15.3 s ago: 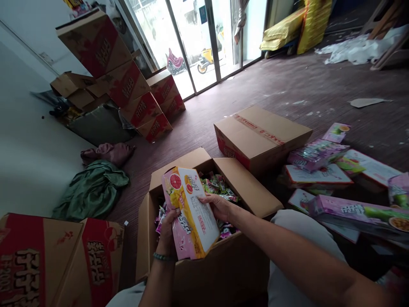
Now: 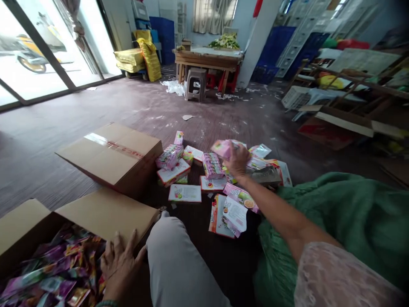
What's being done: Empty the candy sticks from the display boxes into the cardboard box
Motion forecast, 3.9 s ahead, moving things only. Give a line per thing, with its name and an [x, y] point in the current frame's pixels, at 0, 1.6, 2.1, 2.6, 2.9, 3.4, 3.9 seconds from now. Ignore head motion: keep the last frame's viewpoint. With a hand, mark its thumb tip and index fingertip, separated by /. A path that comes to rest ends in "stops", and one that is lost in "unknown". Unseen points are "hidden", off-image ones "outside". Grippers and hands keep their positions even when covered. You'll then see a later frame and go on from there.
pink and yellow candy display box: [228, 151] [225, 166] [225, 166] [225, 166] [225, 166] hidden hidden
orange and white candy display box: [213, 182] [213, 182] [216, 190] [176, 164] [46, 252] outside outside
purple passion fruit candy display box: [213, 165] [178, 195] [174, 203] stops
right hand: [222, 158]/[230, 142] [200, 187]/[201, 172] [213, 199]/[210, 181] [165, 159]/[166, 142] [34, 206]/[32, 194] outside outside

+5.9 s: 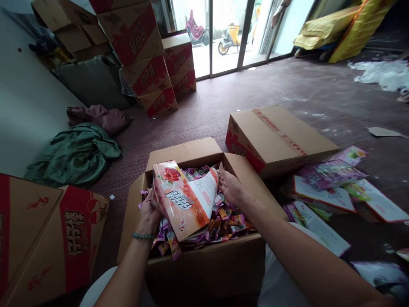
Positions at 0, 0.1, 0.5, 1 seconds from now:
orange and white candy display box: [183, 199] [179, 193] [186, 169] [195, 171]
left hand: [155, 188]/[160, 179] [150, 187]/[157, 178] [139, 180]/[160, 175] [138, 180]/[160, 169]
right hand: [218, 165]/[211, 171] [215, 170]/[206, 172] [206, 182]/[205, 162] [221, 173]/[217, 157]

